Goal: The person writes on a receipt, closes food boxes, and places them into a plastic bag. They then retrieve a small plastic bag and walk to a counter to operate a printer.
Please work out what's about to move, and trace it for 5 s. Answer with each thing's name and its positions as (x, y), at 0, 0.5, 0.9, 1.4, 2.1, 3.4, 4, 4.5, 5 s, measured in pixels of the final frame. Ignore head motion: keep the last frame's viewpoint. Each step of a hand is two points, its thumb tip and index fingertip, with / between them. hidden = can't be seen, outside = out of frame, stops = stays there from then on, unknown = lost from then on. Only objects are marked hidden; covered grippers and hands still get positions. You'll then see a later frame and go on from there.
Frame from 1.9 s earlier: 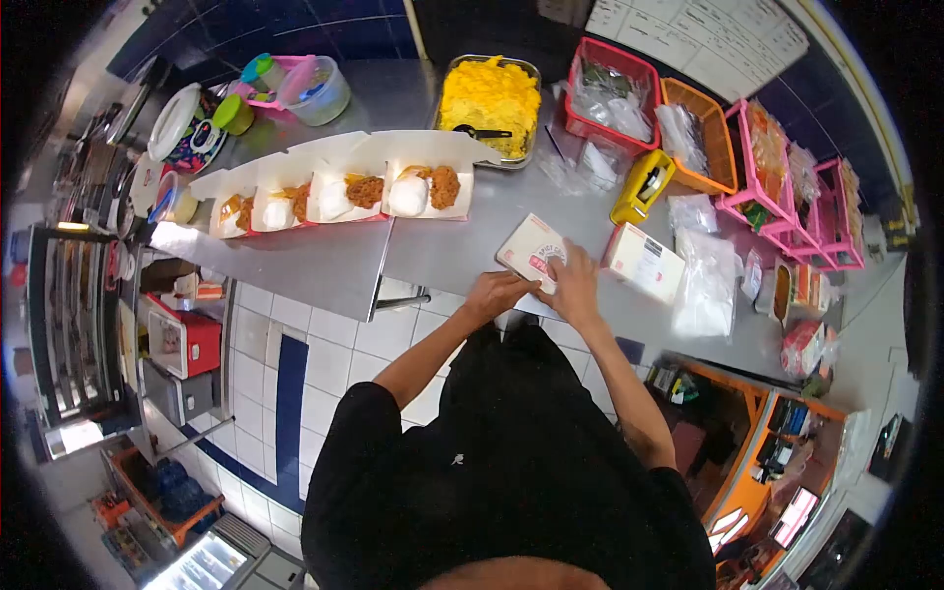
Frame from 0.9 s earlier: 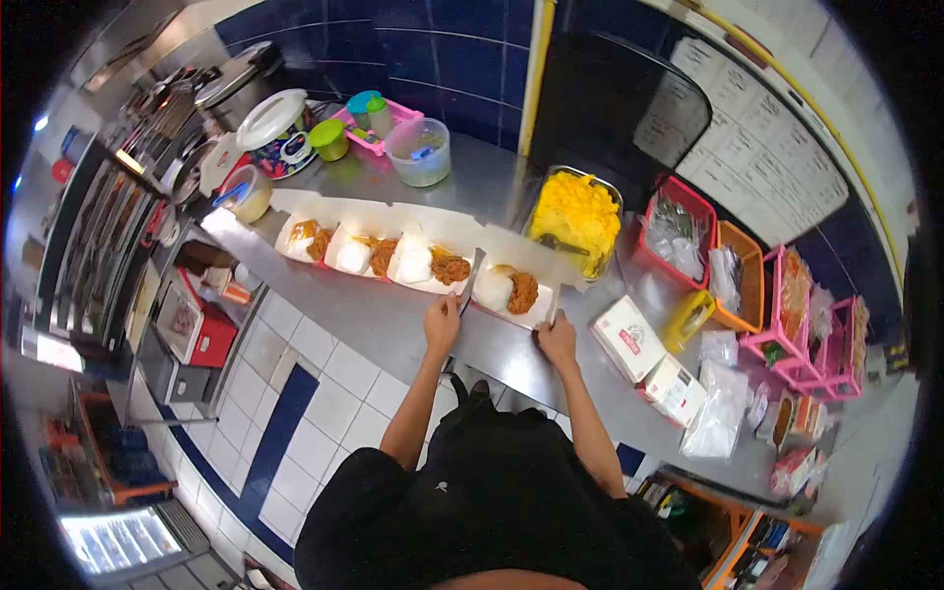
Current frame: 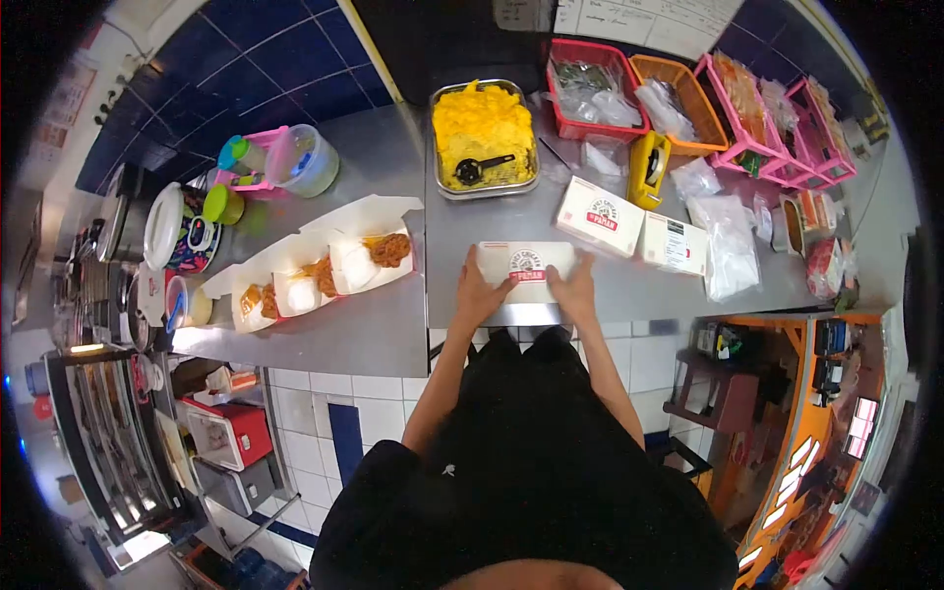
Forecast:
white paper meal box: (525, 271) (526, 272) (524, 276) (521, 269) (528, 272) (526, 272) (525, 274) (500, 277) (526, 269)
left hand: (512, 278)/(470, 248) (507, 267)/(478, 255) (483, 281)/(467, 253) (487, 278)/(490, 248) (503, 266)/(477, 259) (503, 263)/(471, 238) (499, 274)/(481, 256) (473, 282)/(466, 257) (503, 262)/(482, 249)
right hand: (552, 266)/(577, 251) (556, 264)/(572, 255) (550, 274)/(576, 248) (551, 301)/(538, 263) (550, 265)/(577, 256) (537, 291)/(570, 245) (527, 312)/(524, 254) (531, 297)/(526, 255) (547, 262)/(574, 244)

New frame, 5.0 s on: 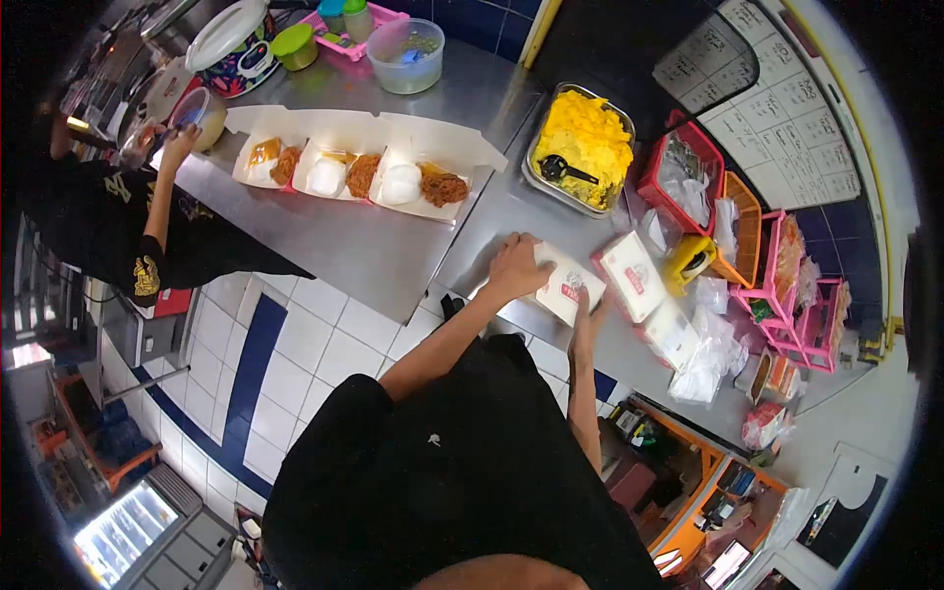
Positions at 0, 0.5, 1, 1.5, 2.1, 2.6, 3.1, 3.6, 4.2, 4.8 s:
white paper meal box: (565, 283) (558, 283) (552, 286) (546, 286) (544, 282) (556, 291) (589, 307) (588, 310) (567, 268) (556, 269)
left hand: (550, 265)/(534, 242) (545, 268)/(527, 243) (536, 273)/(521, 246) (531, 279)/(519, 245) (516, 305)/(543, 277) (587, 284)/(591, 268) (683, 273)/(673, 275) (681, 298)/(673, 299) (611, 295)/(610, 286) (552, 299)/(550, 292)
right hand: (581, 288)/(605, 285) (570, 286)/(601, 285) (569, 286)/(599, 285) (559, 290)/(597, 284) (545, 316)/(562, 267) (541, 327)/(556, 284) (568, 316)/(580, 294) (562, 319)/(570, 302) (556, 304)/(580, 276) (556, 308)/(576, 280)

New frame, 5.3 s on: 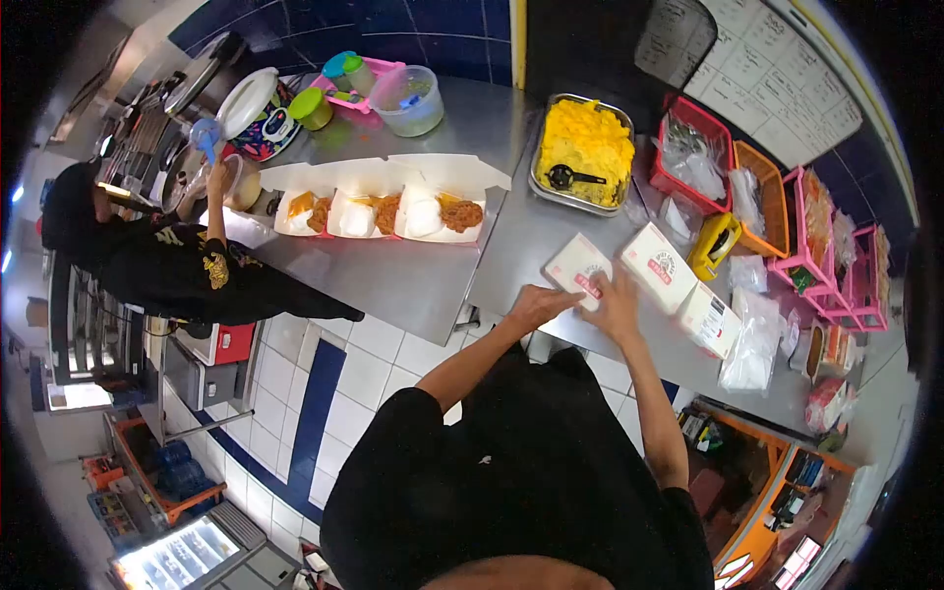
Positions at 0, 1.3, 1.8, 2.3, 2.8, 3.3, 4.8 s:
white paper meal box: (581, 271) (650, 330) stops
white paper meal box: (441, 211) (552, 275) (545, 271) (544, 275) (544, 279) (545, 270) (538, 277)
left hand: (572, 302)/(581, 292) (578, 254)/(572, 245) (548, 269)/(509, 232) (533, 259)/(511, 253) (500, 267)/(496, 249) (518, 284)/(529, 252) (525, 268)/(508, 242)
right hand: (581, 310)/(595, 282) (566, 281)/(566, 284) (577, 277)/(610, 268) (579, 274)/(594, 272) (577, 280)/(603, 264) (545, 310)/(557, 268) (539, 311)/(545, 267)

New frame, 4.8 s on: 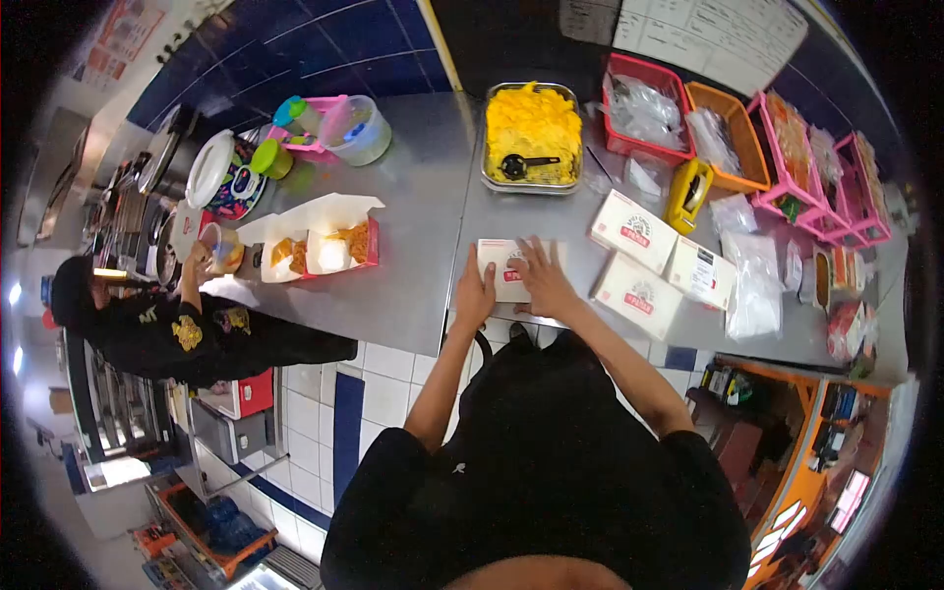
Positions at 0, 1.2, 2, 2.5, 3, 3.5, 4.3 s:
white paper meal box: (516, 270) (520, 266) (535, 264) (536, 265) (527, 259) (520, 256) (513, 254)
left hand: (493, 265)/(472, 244) (501, 279)/(486, 251) (683, 205)/(677, 208) (693, 221)/(689, 231) (654, 232)/(649, 231) (519, 282)/(512, 267) (510, 284)/(512, 276)
right hand: (519, 304)/(514, 259) (522, 304)/(517, 265) (530, 293)/(519, 268) (531, 298)/(519, 275) (530, 294)/(517, 266) (525, 288)/(510, 258) (524, 285)/(514, 252)

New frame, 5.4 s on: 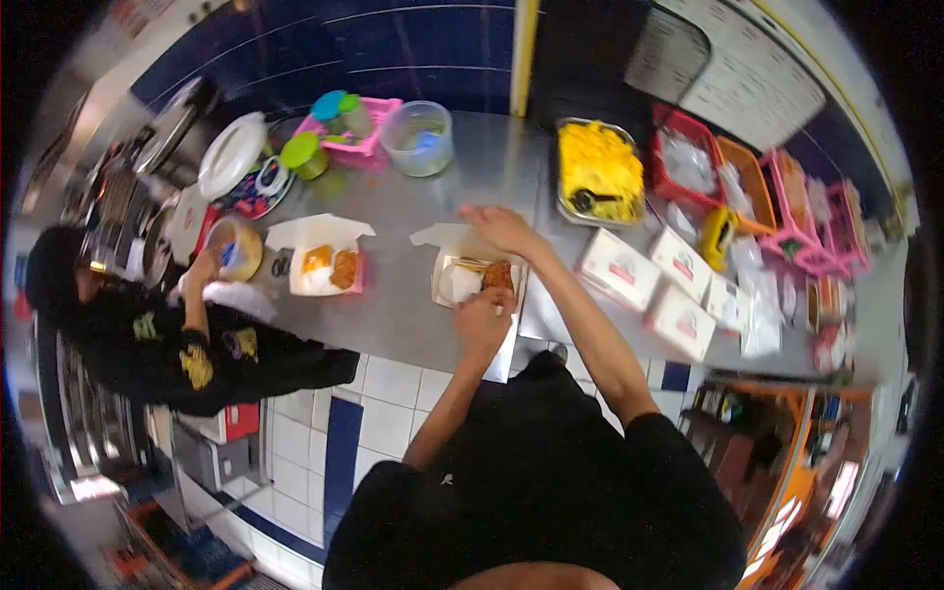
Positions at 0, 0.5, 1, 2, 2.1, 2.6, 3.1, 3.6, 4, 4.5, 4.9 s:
white paper meal box: (478, 274) (490, 292) (491, 284) (494, 296) (495, 293) (521, 299) (517, 293) (516, 295) (515, 301) (527, 279) (534, 281)
left hand: (504, 296)/(497, 296) (489, 296)/(439, 278) (485, 273)/(454, 268) (489, 319)/(482, 281) (484, 327)/(485, 290) (516, 329)/(520, 300) (720, 255)/(715, 252) (724, 246)/(717, 253) (710, 268)/(698, 268) (631, 287)/(627, 287) (541, 303)/(536, 311)
right hand: (470, 212)/(466, 214) (504, 294)/(525, 261) (511, 276)/(548, 266) (515, 328)/(502, 275) (517, 323)/(497, 280) (539, 333)/(524, 297) (533, 313)/(544, 284) (540, 319)/(533, 301) (529, 310)/(520, 296) (534, 309)/(538, 275) (541, 311)/(548, 283)

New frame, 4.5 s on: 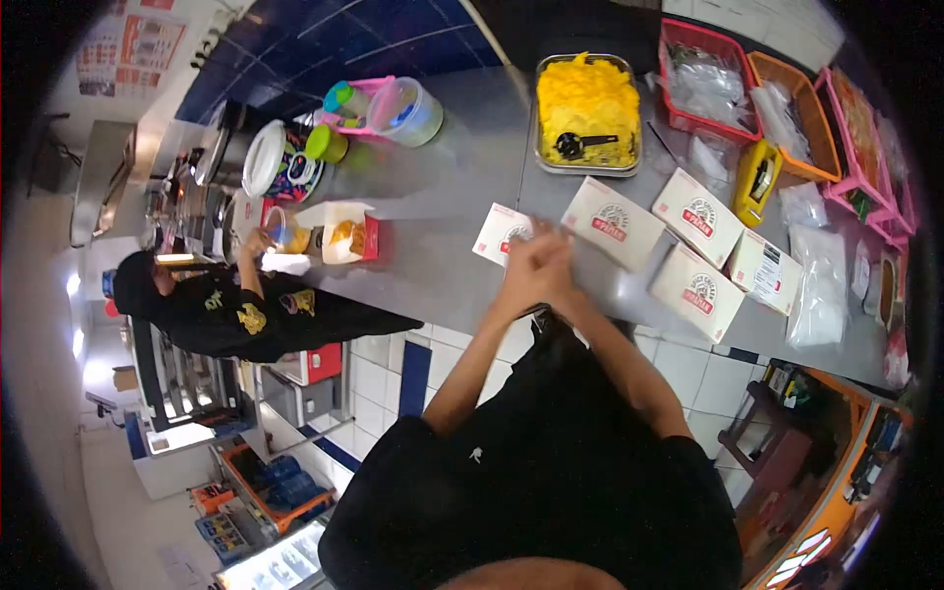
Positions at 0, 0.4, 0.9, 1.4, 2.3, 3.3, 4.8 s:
white paper meal box: (347, 236) (347, 236) (347, 236) (347, 236) (428, 265) (444, 266) (440, 282)
left hand: (575, 253)/(573, 252) (513, 265)/(514, 272) (517, 276)/(516, 272) (447, 260)/(446, 258) (376, 278)/(379, 277) (400, 269)/(396, 276) (402, 299)/(386, 291)
right hand: (509, 270)/(513, 235) (515, 273)/(518, 243) (523, 280)/(514, 242) (513, 271)/(518, 242) (406, 252)/(414, 243) (433, 254)/(456, 245) (434, 313)/(412, 270)

